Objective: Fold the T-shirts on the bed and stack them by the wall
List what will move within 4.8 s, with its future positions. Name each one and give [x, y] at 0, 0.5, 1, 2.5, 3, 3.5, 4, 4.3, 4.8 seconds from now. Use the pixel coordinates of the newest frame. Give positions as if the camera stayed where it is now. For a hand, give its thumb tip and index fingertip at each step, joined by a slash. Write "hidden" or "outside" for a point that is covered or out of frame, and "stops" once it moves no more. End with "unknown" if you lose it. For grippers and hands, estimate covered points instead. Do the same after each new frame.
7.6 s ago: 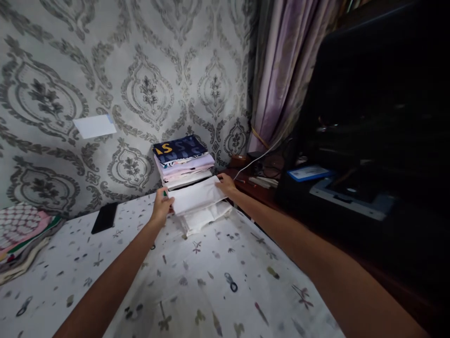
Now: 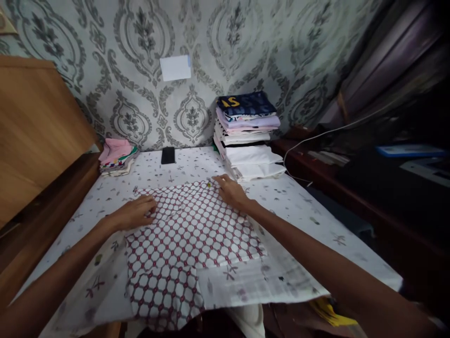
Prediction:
white T-shirt with red lattice pattern: [190, 232] [191, 226] [194, 226] [187, 214] [188, 219] [188, 218] stops
left hand: [151, 218]/[153, 216] [148, 164]/[145, 163] [152, 178]/[161, 175] [160, 162]/[156, 161] [155, 166]/[153, 166] [157, 166]/[155, 166] [153, 166]/[151, 164] [148, 178]/[143, 175] [143, 204]/[144, 199]
right hand: [222, 189]/[213, 178] [210, 167]/[209, 169] [215, 175]/[210, 174] [173, 165]/[172, 160] [189, 164]/[186, 161] [212, 169]/[213, 169] [214, 168]/[214, 160] [223, 192]/[220, 182] [249, 237]/[243, 224]

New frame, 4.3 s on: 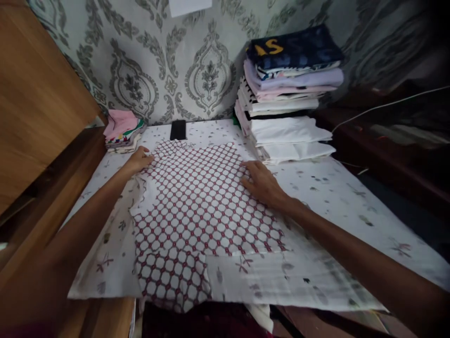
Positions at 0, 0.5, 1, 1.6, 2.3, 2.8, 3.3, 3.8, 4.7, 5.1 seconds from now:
white T-shirt with red lattice pattern: [198, 199] [199, 202] [198, 207] [199, 205] [197, 194] [197, 186] [198, 185] [199, 185] [198, 184] [193, 186]
left hand: [154, 157]/[150, 153] [147, 187]/[149, 182] [163, 325]/[176, 301] [151, 300]/[169, 272] [146, 234]/[151, 229] [156, 185]/[154, 189] [155, 191]/[155, 189] [159, 179]/[159, 179] [182, 204]/[185, 191] [155, 188]/[160, 182]
right hand: [242, 176]/[239, 164] [273, 234]/[266, 218] [230, 293]/[214, 273] [190, 284]/[189, 288] [270, 238]/[260, 234] [254, 181]/[255, 175] [260, 189]/[256, 176] [260, 191]/[254, 179] [189, 180]/[191, 180] [193, 178]/[192, 178]

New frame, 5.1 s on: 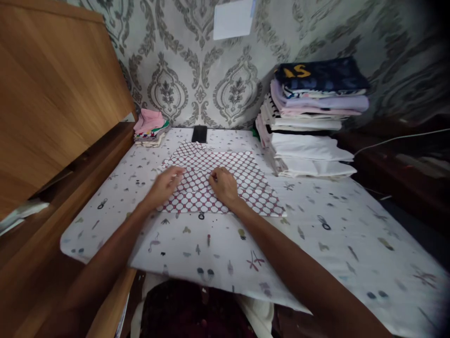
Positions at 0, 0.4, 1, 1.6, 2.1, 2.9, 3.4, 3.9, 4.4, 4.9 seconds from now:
left hand: [181, 176]/[185, 173] [162, 199]/[160, 198] [160, 203]/[160, 200] [202, 193]/[203, 177] [185, 141]/[183, 140] [177, 177]/[176, 180] [176, 184]/[182, 185] [162, 162]/[168, 160] [169, 160]/[171, 164] [184, 173]/[187, 175]
right hand: [212, 175]/[211, 176] [211, 175]/[210, 176] [262, 189]/[257, 181] [245, 188]/[240, 179] [252, 153]/[244, 147] [262, 166]/[255, 168] stops

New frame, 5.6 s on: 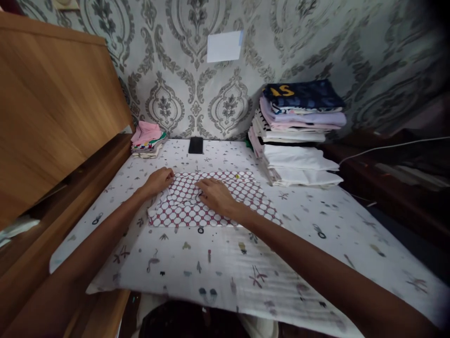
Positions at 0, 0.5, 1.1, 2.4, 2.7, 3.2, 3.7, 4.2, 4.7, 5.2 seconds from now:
white T-shirt with red lattice pattern: [210, 198] [209, 199] [210, 199] [210, 199] [210, 199] [210, 199] [210, 199] [203, 200] [193, 200] [201, 202]
left hand: [172, 179]/[173, 178] [171, 179]/[174, 178] [181, 204]/[180, 202] [176, 209]/[179, 193] [190, 202]/[191, 186] [253, 193]/[248, 179] [248, 175]/[251, 173] [225, 160]/[227, 157] [209, 162]/[209, 167] [222, 171]/[222, 168]
right hand: [201, 194]/[195, 188] [209, 191]/[201, 191] [209, 189]/[200, 190] [248, 188]/[245, 179] [265, 192]/[259, 184] [279, 192]/[273, 185] [279, 215]/[283, 217] [253, 207]/[255, 210] [221, 210]/[219, 210] [238, 213]/[234, 216]

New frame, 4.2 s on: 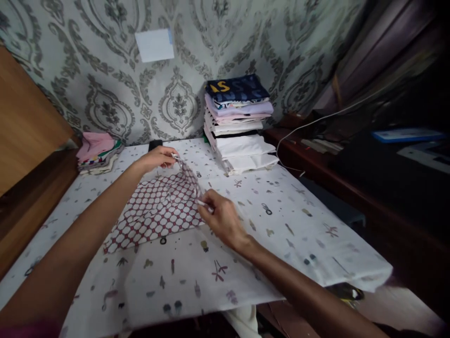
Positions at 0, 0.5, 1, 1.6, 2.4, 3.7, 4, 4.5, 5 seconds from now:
left hand: [177, 163]/[179, 159] [162, 167]/[163, 171] [178, 174]/[178, 170] [173, 175]/[173, 173] [173, 212]/[171, 213] [167, 175]/[171, 172] [175, 177]/[176, 170] [177, 185]/[178, 175] [185, 189]/[182, 176]
right hand: [202, 205]/[204, 208] [178, 215]/[175, 215] [192, 213]/[190, 217] [176, 227]/[177, 223] [184, 220]/[184, 223] [178, 228]/[177, 229] [176, 233]/[174, 230] [196, 209]/[193, 210] [198, 219]/[205, 221]

